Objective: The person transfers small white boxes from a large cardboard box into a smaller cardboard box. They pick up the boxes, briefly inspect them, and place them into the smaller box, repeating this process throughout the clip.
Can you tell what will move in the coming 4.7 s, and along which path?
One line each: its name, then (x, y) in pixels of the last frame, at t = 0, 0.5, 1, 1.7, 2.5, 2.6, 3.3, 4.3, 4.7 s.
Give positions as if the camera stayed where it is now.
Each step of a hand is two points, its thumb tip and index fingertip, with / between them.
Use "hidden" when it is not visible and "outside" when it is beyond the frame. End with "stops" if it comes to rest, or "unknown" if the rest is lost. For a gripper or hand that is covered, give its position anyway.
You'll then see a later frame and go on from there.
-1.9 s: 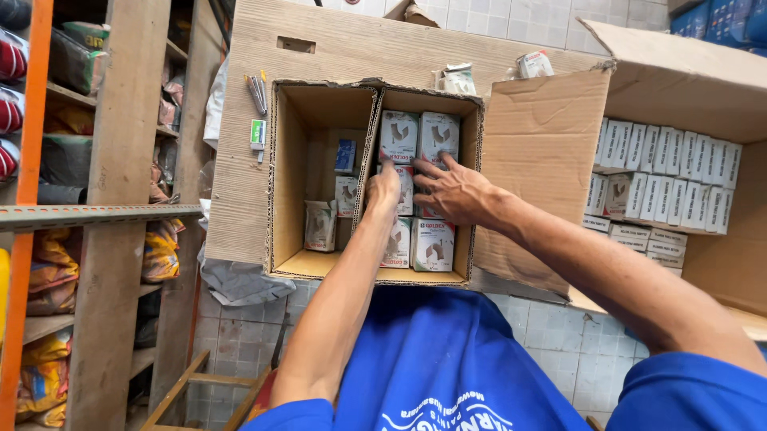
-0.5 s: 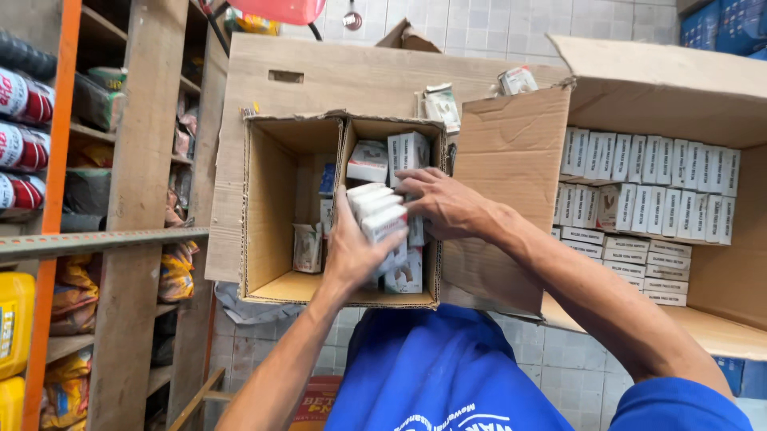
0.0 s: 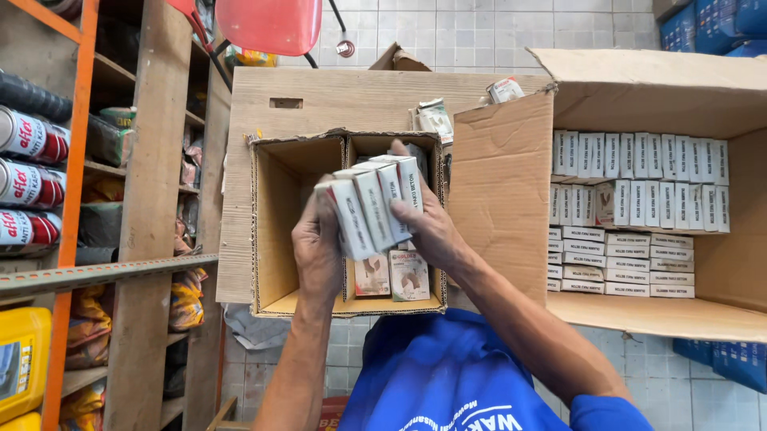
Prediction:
pair of small white nail boxes: (398, 198) (477, 140) (389, 143) (388, 176) (362, 195) (368, 179) (420, 157) (489, 221) (559, 255)
pair of small white nail boxes: (357, 215) (285, 174) (304, 161) (338, 200) (319, 180) (327, 190) (292, 181) (386, 261) (380, 270)
left hand: (323, 213)/(346, 209) (306, 194)/(275, 156) (310, 187)/(274, 141) (334, 199)/(341, 189) (338, 204)/(301, 140) (309, 209)/(303, 151) (296, 195)/(290, 159) (400, 283)/(378, 224) (526, 308)/(489, 203)
right hand: (393, 215)/(398, 159) (445, 164)/(483, 128) (399, 173)/(439, 126) (369, 213)/(402, 143) (349, 232)/(397, 153) (344, 232)/(382, 162) (374, 214)/(421, 159) (504, 233)/(472, 220) (535, 280)/(518, 212)

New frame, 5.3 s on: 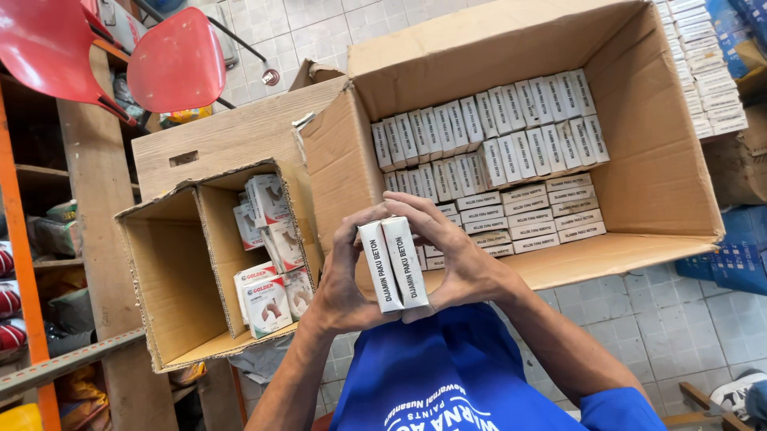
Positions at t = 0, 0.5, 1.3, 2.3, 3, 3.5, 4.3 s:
pair of small white nail boxes: (393, 263) (446, 277) (465, 169) stops
pair of small white nail boxes: (264, 300) (264, 300) (264, 300) (256, 295) (245, 295) (218, 262) (377, 255)
left hand: (420, 313)/(376, 218) (448, 326)/(456, 242) (461, 163)/(467, 180) (302, 250)/(294, 236) (233, 323)/(213, 278) (148, 283)/(162, 256) (359, 221)/(384, 222)
right hand: (409, 338)/(387, 209) (454, 299)/(426, 277) (466, 189)/(473, 147) (472, 203)/(453, 170) (283, 328)/(268, 261) (221, 287)/(221, 205) (376, 326)/(346, 246)

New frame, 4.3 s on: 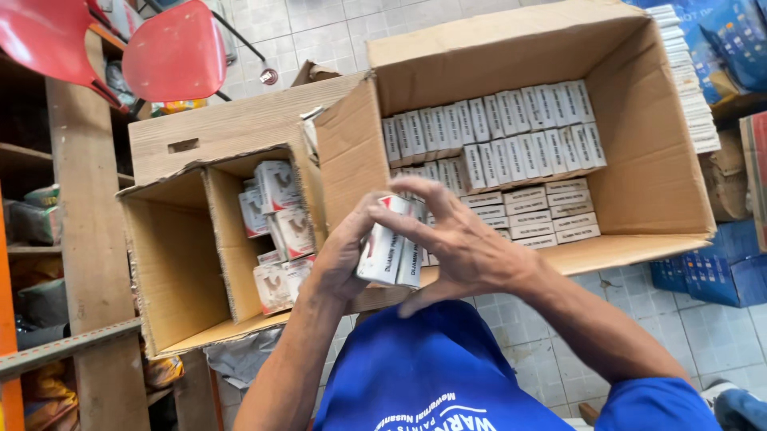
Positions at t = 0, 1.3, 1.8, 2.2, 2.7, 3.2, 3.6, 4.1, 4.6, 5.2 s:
pair of small white nail boxes: (393, 242) (447, 173) stops
pair of small white nail boxes: (277, 186) (277, 186) (280, 183) (237, 197) (175, 244) (220, 225) (326, 228) (416, 216) (392, 223) (358, 229)
left hand: (379, 205)/(404, 208) (451, 164)/(444, 177) (291, 190)/(257, 193) (254, 207)/(232, 196) (95, 274)/(125, 212) (236, 275)/(188, 203) (372, 276)/(326, 205) (452, 266)/(424, 179) (423, 268)/(403, 193) (389, 252)/(359, 197)
right hand: (395, 309)/(374, 224) (451, 206)/(438, 167) (450, 199)/(448, 140) (302, 239)/(303, 166) (200, 269)/(205, 211) (233, 201)/(209, 185) (356, 204)/(327, 209) (438, 241)/(424, 185) (430, 243)/(428, 213) (407, 231)/(406, 220)

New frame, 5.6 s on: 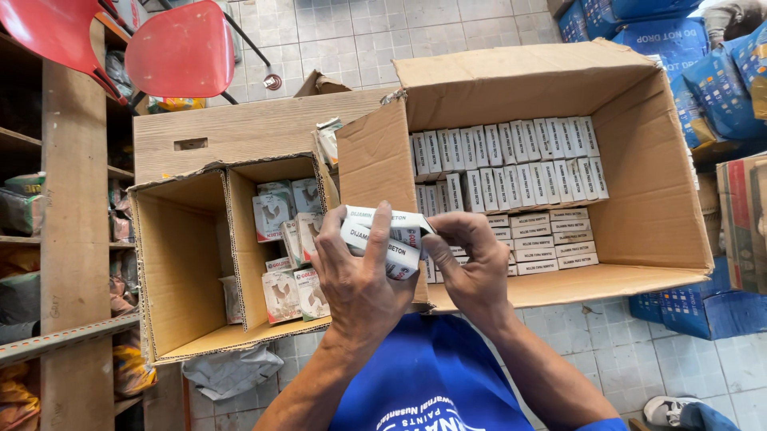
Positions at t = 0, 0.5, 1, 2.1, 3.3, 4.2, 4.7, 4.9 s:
pair of small white nail boxes: (387, 239) (397, 250) (390, 247) (386, 253) (398, 263) stops
left hand: (413, 261)/(391, 208) (419, 294)/(402, 219) (419, 287)/(397, 212) (406, 293)/(394, 224) (423, 298)/(401, 241) (422, 302)/(410, 239) stops
right hand: (431, 242)/(438, 228) (453, 246)/(451, 226) (427, 278)/(428, 228) (423, 266)/(420, 263) (428, 270)/(424, 249) (430, 272)/(429, 251) (424, 271)/(426, 249) (424, 270)/(422, 248)

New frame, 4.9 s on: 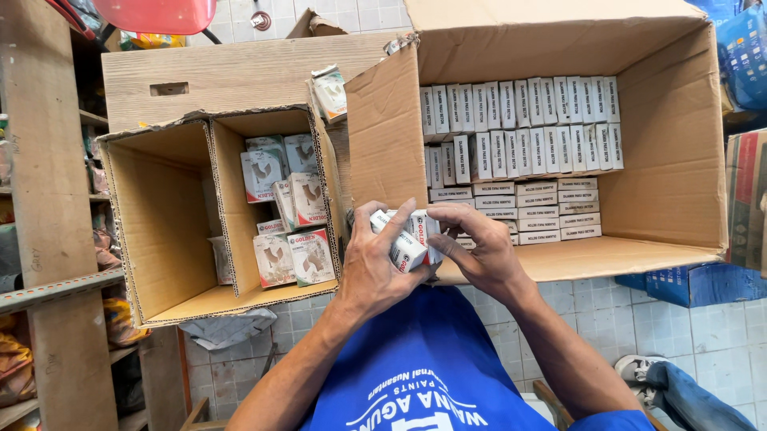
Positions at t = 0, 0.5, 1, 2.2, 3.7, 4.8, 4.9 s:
left hand: (432, 274)/(413, 208) (437, 269)/(411, 208) (437, 271)/(410, 213) (440, 264)/(404, 225) (443, 259)/(414, 215) (448, 261)/(413, 217) (449, 263)/(414, 220)
right hand: (430, 242)/(430, 218) (437, 230)/(445, 222) (439, 227)/(443, 228) (437, 230)/(443, 236) (441, 234)/(449, 239) (443, 241)/(432, 239) (442, 246)/(432, 243)

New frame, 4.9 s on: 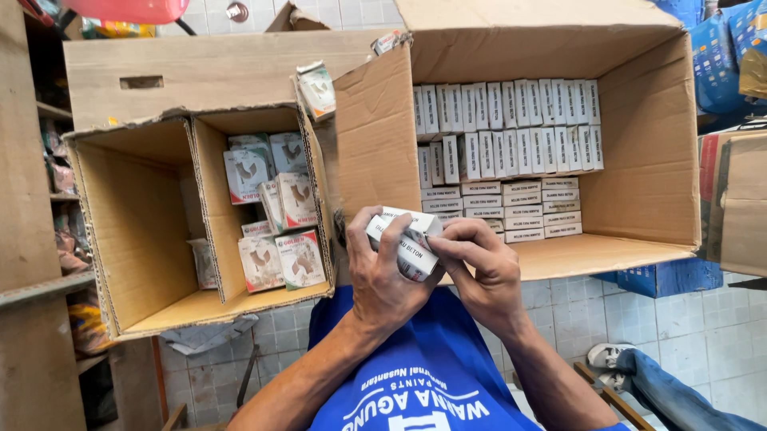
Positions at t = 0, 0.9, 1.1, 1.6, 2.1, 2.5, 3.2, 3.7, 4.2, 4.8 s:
pair of small white nail boxes: (404, 241) (435, 242) (446, 239) (474, 248) (497, 221) (423, 152) (440, 157) (435, 166) hidden hidden
pair of small white nail boxes: (291, 201) (291, 201) (291, 201) (291, 201) (291, 201) (291, 201) (291, 201) (291, 201) (277, 203) (259, 148)
left hand: (443, 266)/(409, 225) (468, 283)/(427, 213) (482, 289)/(423, 204) (502, 296)/(468, 217) (515, 271)/(523, 189) (457, 206)/(417, 172) (436, 163)/(422, 180) (500, 141)/(469, 146) (305, 213)/(256, 193) (110, 234)/(110, 177)
right hand: (438, 251)/(429, 248) (463, 257)/(483, 223) (464, 271)/(492, 243) (502, 288)/(504, 246) (502, 254)/(497, 178) (419, 180)/(421, 144) (437, 194)/(430, 153) (452, 197)/(435, 162) (298, 194)/(272, 168) (246, 160)/(264, 115)

